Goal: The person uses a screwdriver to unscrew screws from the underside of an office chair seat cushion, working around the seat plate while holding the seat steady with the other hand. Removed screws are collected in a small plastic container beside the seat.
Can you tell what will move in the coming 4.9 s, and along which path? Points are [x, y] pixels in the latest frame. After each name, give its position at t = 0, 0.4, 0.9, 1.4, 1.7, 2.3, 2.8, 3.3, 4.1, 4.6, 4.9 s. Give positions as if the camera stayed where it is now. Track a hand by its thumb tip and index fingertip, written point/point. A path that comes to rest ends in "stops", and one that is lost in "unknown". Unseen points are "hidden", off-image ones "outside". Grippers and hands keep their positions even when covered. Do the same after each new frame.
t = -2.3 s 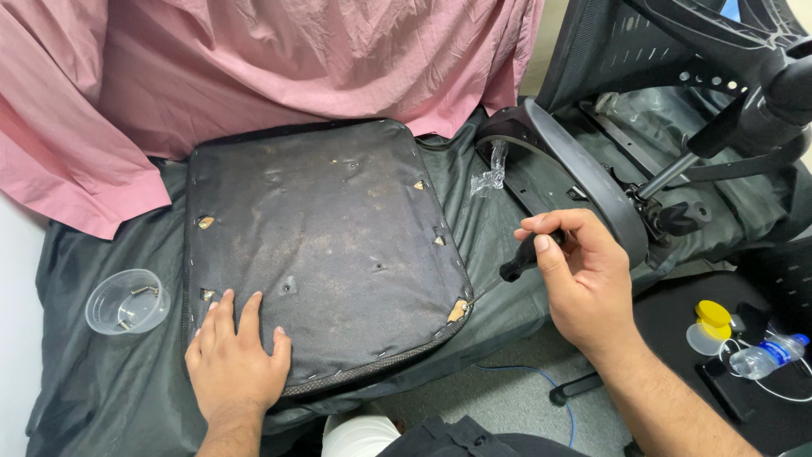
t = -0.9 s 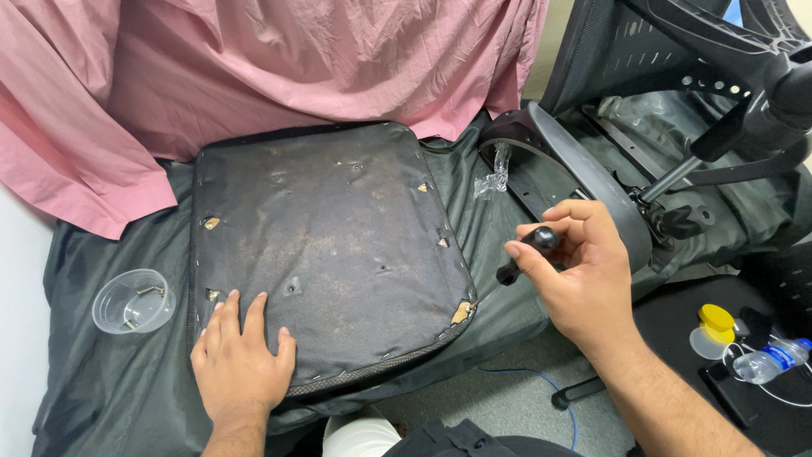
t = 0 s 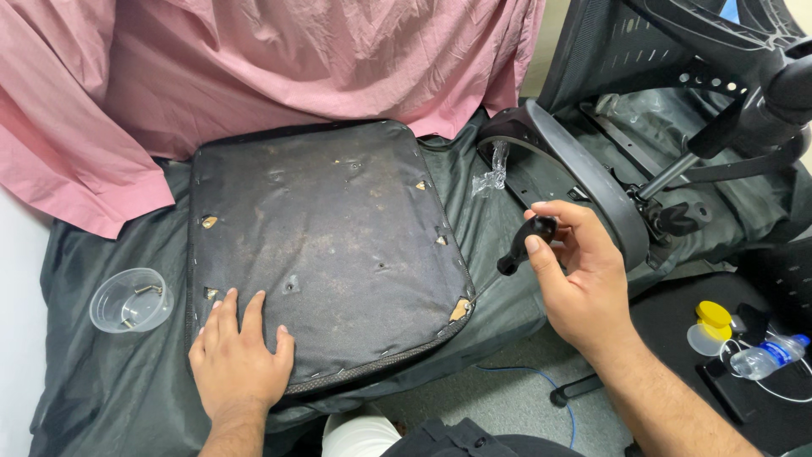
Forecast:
black-handled screwdriver: [509, 264] [511, 270] [518, 268] [518, 270] [517, 266] [507, 267] [508, 279] [512, 277] [519, 269] [525, 263] [517, 274]
right hand: [528, 243]/[536, 210] [531, 247]/[542, 228] [548, 243]/[547, 230] [547, 245]/[544, 241] [551, 237]/[537, 228] [531, 238]/[524, 231] [548, 252]/[537, 264] [557, 248]/[546, 262] [546, 234]/[547, 244] [549, 230]/[550, 235] [563, 236]/[539, 246]

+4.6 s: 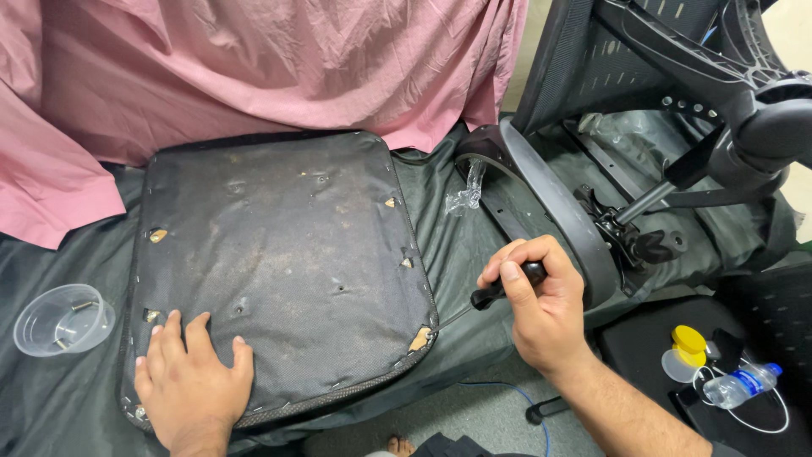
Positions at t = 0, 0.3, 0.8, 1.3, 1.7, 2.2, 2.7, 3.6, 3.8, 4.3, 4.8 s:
black-handled screwdriver: [482, 298] [471, 311] [447, 329] [441, 321] [440, 325] [440, 320] [454, 308] [457, 296] [468, 301] [454, 309] [476, 314]
right hand: [507, 265]/[508, 270] [518, 275]/[495, 283] [460, 316]/[456, 296] [483, 279]/[459, 293] [482, 279]/[460, 296] [464, 273]/[458, 296] [491, 259]/[481, 275] [511, 242]/[488, 245] [530, 246]/[502, 267] [511, 265]/[492, 288] [541, 279]/[525, 318]

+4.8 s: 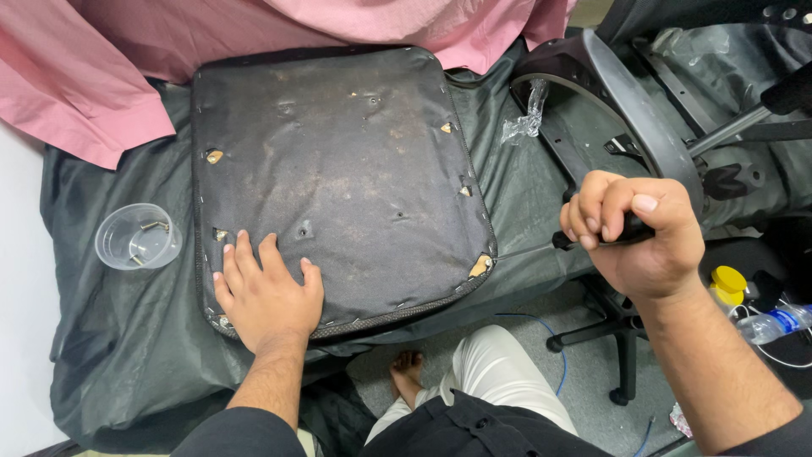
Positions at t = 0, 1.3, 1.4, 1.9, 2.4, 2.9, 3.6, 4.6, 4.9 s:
black-handled screwdriver: [563, 240] [549, 243] [548, 241] [536, 236] [540, 242] [538, 228] [534, 234] [550, 232] [550, 230]
right hand: [648, 202]/[618, 245] [625, 198]/[592, 246] [625, 194]/[592, 244] [603, 177]/[568, 199] [614, 202]/[570, 227] [559, 178]/[573, 179] [559, 201]/[565, 167] [597, 196]/[577, 188] [598, 191]/[575, 176]

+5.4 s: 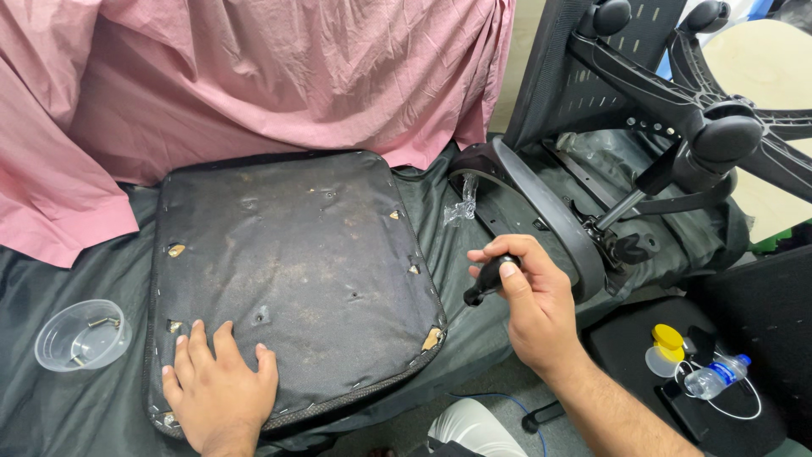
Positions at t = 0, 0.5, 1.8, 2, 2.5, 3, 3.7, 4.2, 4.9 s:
black-handled screwdriver: [475, 296] [472, 306] [479, 303] [476, 300] [483, 304] [481, 304] [492, 305] [504, 306] [499, 304]
left hand: [257, 349]/[221, 325] [259, 350]/[222, 325] [260, 350]/[224, 325] [261, 350]/[223, 325] [260, 351]/[222, 325] [258, 349]/[220, 323] [391, 337]/[388, 306] [449, 343]/[448, 335] [447, 343]/[442, 339]
right hand: [507, 265]/[489, 254] [488, 279]/[486, 273] [504, 277]/[511, 262] [510, 277]/[505, 258] [510, 271]/[515, 266] [521, 279]/[513, 264] [518, 287]/[517, 273] [533, 298]/[522, 282] [496, 313]/[490, 284]

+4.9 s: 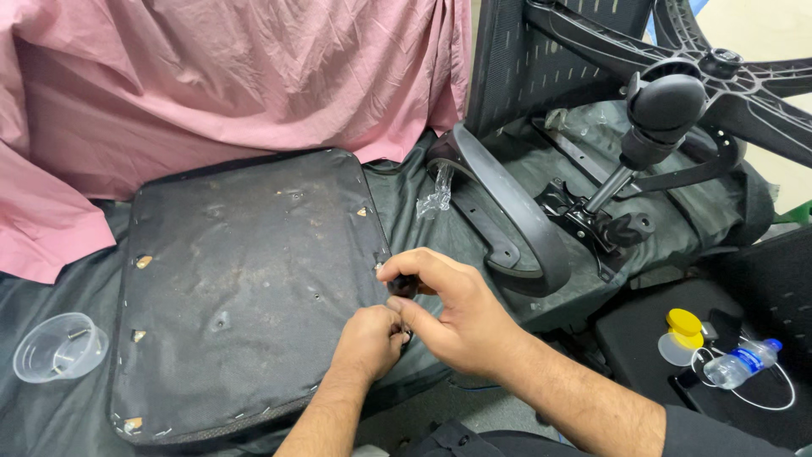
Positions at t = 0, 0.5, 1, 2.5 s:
black-handled screwdriver: [401, 296] [380, 285] [382, 288] [411, 280]
right hand: [400, 306]/[389, 276] [370, 288]/[371, 256] [368, 283]/[373, 251] [399, 275]/[406, 244]

